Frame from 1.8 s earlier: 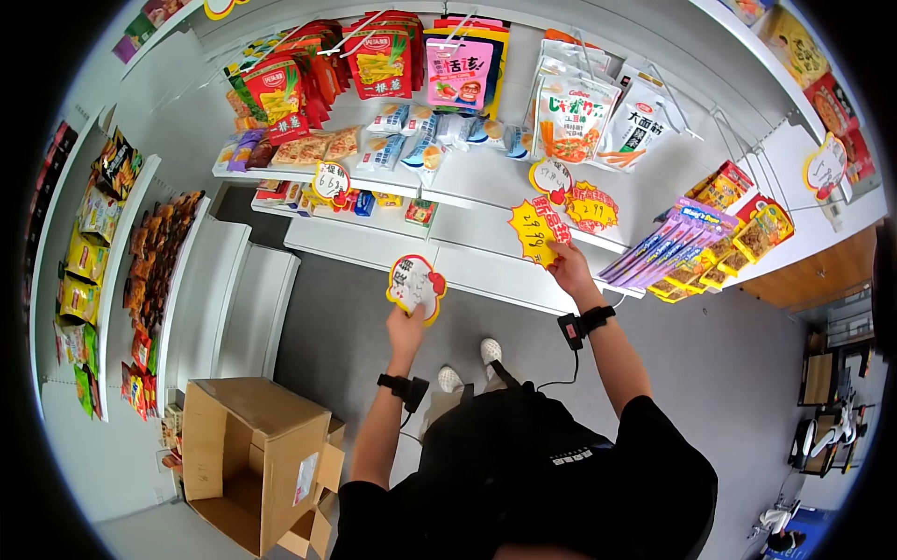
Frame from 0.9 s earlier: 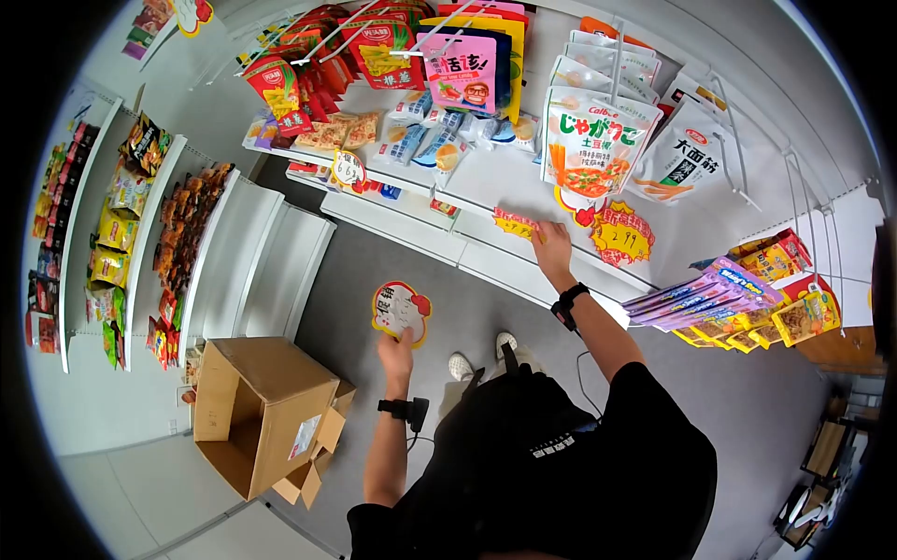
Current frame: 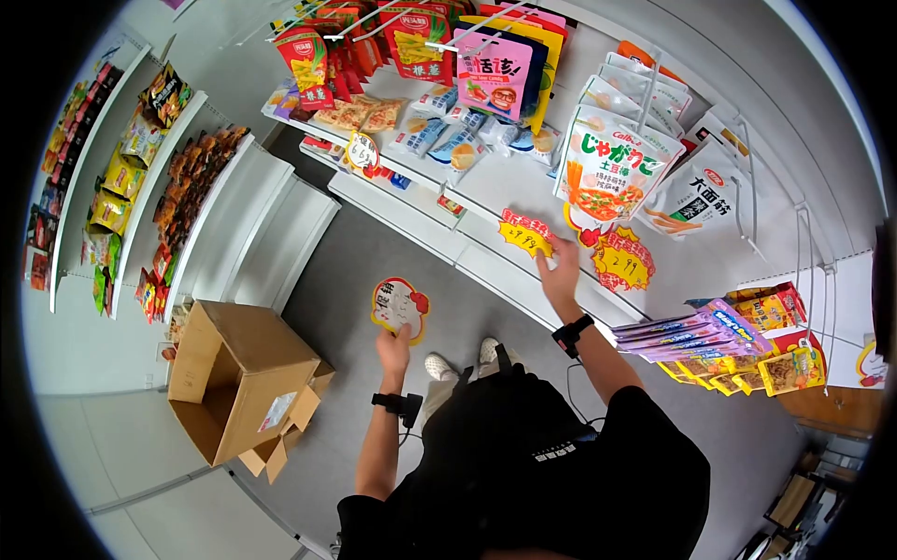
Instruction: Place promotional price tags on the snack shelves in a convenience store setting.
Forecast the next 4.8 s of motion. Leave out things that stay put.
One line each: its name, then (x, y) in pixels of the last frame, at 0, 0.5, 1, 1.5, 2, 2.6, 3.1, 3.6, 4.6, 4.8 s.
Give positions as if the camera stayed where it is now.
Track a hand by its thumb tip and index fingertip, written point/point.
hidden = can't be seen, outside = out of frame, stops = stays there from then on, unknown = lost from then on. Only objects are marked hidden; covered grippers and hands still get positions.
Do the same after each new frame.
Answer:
round white 13.5 promo tag: (398, 308) (388, 313) (367, 324) (297, 318) (251, 349) (219, 309) (204, 245) (194, 228) (113, 90) (114, 87)
left hand: (406, 324)/(402, 319) (395, 329)/(391, 326) (378, 341)/(375, 336) (297, 335)/(306, 328) (254, 363)/(261, 354) (220, 325)/(227, 320) (201, 259)/(210, 257) (192, 240)/(200, 239) (182, 209)/(183, 206) (184, 209)/(186, 208)
right hand: (540, 250)/(552, 240) (516, 237)/(516, 242) (514, 235)/(515, 244) (339, 280)/(338, 280) (258, 338)/(257, 335) (225, 298)/(225, 299) (210, 234)/(212, 237) (202, 219)/(203, 220) (117, 85)/(117, 84) (117, 83)/(119, 81)

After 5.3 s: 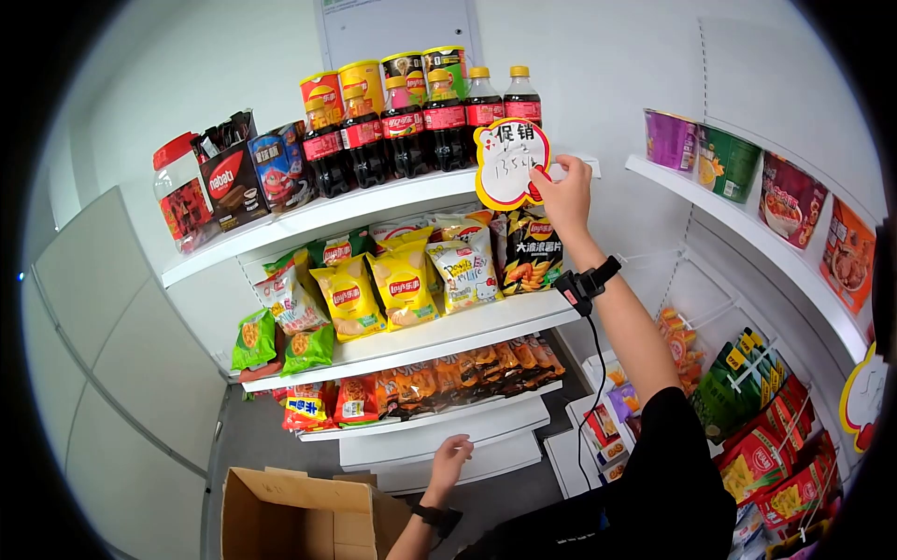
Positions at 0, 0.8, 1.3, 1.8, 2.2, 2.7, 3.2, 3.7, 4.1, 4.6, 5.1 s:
left hand: (471, 446)/(469, 439) (437, 469)/(437, 463) (448, 481)/(454, 478) (491, 501)/(497, 498) (535, 544)/(540, 540) outside outside outside unknown
right hand: (535, 173)/(560, 162) (538, 192)/(564, 182) (578, 378)/(583, 371) (629, 494)/(625, 493) (679, 547)/(675, 545) outside outside unknown

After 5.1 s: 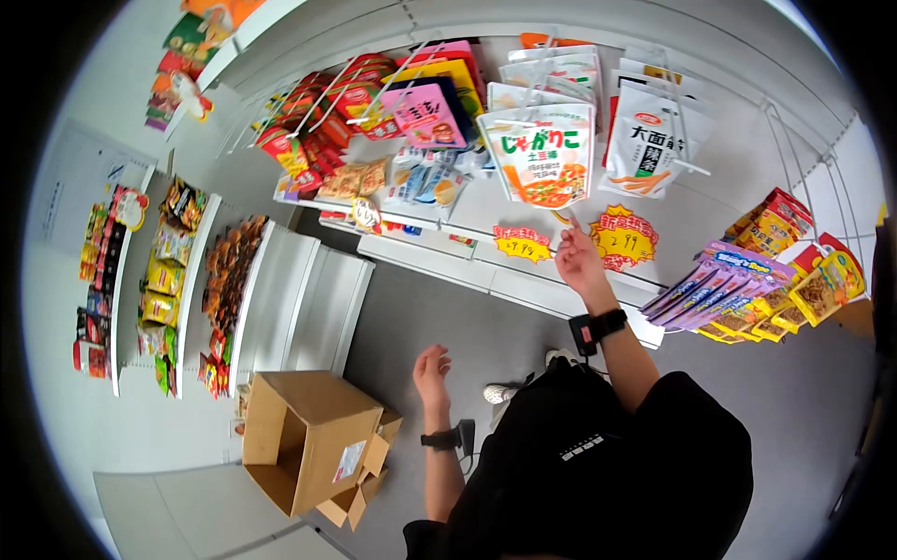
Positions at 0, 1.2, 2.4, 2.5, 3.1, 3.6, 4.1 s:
round white 59.99 promo tag: (563, 217) (319, 370) (236, 339) (230, 342) (137, 345) (114, 346) (112, 346)
left hand: (435, 350)/(439, 347) (310, 387)/(319, 379) (236, 357)/(241, 356) (231, 358)/(235, 357) (206, 377)/(208, 375) stops
right hand: (580, 227)/(573, 227) (316, 366)/(315, 363) (230, 336)/(231, 335) (223, 338)/(224, 337) (135, 347)/(134, 344) (112, 348)/(110, 345) (110, 345)/(102, 336)

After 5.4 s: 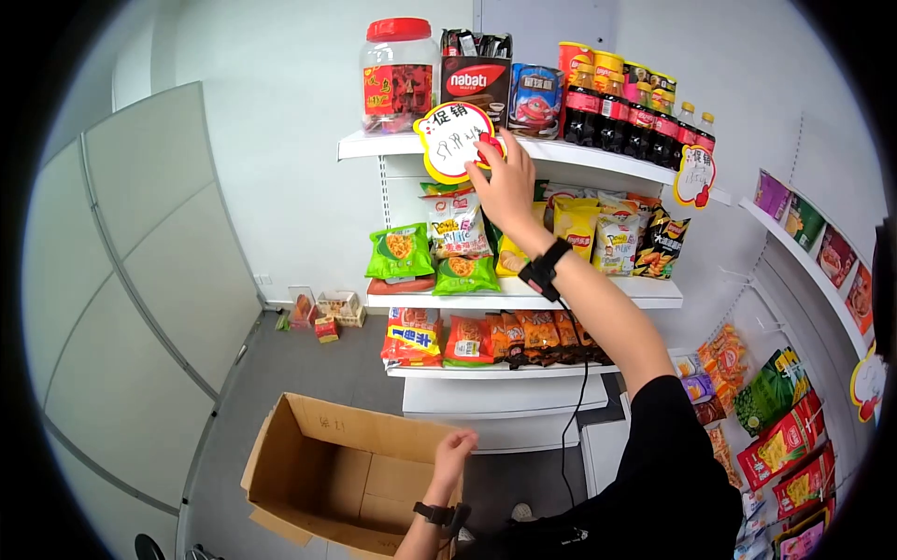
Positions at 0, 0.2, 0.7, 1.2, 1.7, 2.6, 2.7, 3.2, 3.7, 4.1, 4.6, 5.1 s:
left hand: (474, 436)/(475, 434) (480, 441)/(482, 439) (509, 461)/(511, 460) (562, 522)/(566, 521) outside outside outside outside unknown
right hand: (472, 167)/(482, 145) (496, 193)/(508, 174) (593, 350)/(593, 346) (688, 468)/(679, 467) (700, 529)/(691, 530) unknown

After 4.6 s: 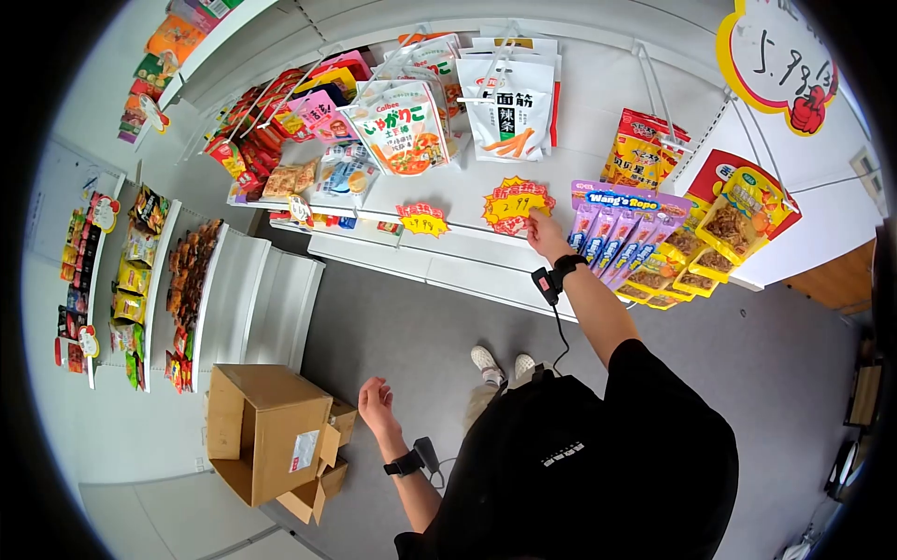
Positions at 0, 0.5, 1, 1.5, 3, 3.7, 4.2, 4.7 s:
yellow starburst 2.99 price tag: (519, 203) (519, 201) (520, 201) (518, 192) (551, 198) (555, 195) (533, 206) (513, 211)
yellow starburst tag with white back: hidden hidden hidden (485, 206) (502, 194) (496, 183) (473, 190) (475, 233)
left hand: (373, 383)/(376, 381) (382, 367)/(386, 365) (407, 333)/(411, 332) (469, 245)/(474, 245) (497, 223)/(497, 219) (485, 200)/(484, 201) (452, 205)/(452, 199) (459, 237)/(463, 231)
right hand: (530, 210)/(530, 214) (529, 206)/(529, 210) (528, 206)/(527, 207) (536, 204)/(531, 205) (557, 222)/(549, 216) (555, 216)/(552, 210) (546, 224)/(544, 229) (529, 232)/(516, 225)

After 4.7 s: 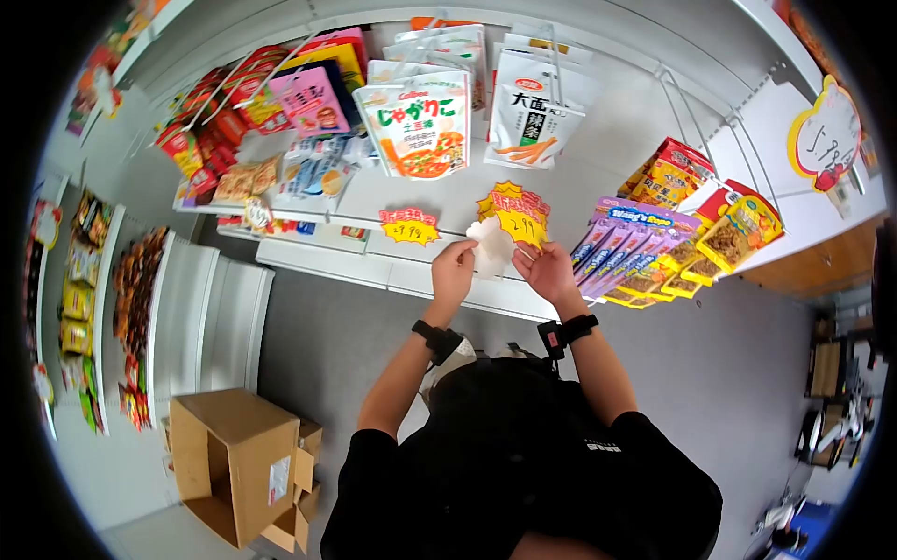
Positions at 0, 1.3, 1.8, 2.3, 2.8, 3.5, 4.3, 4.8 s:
yellow starburst 2.99 price tag: (523, 221) (390, 377) (275, 427) (226, 428) (178, 369) (153, 312) (126, 249) (111, 234)
yellow starburst tag with white back: (489, 245) (423, 412) (312, 457) (258, 451) (199, 388) (169, 329) (146, 298) (134, 299)
left hand: (469, 249)/(473, 242) (392, 403)/(392, 399) (292, 449)/(294, 445) (246, 447)/(248, 443) (194, 390)/(199, 390) (166, 333)/(170, 332) (143, 309)/(150, 309) (135, 312)/(141, 313)
right hand: (544, 244)/(528, 236) (422, 377)/(409, 368) (289, 429)/(282, 422) (235, 429)/(231, 423) (182, 366)/(179, 362) (157, 309)/(155, 305) (129, 247)/(129, 243) (112, 232)/(113, 228)

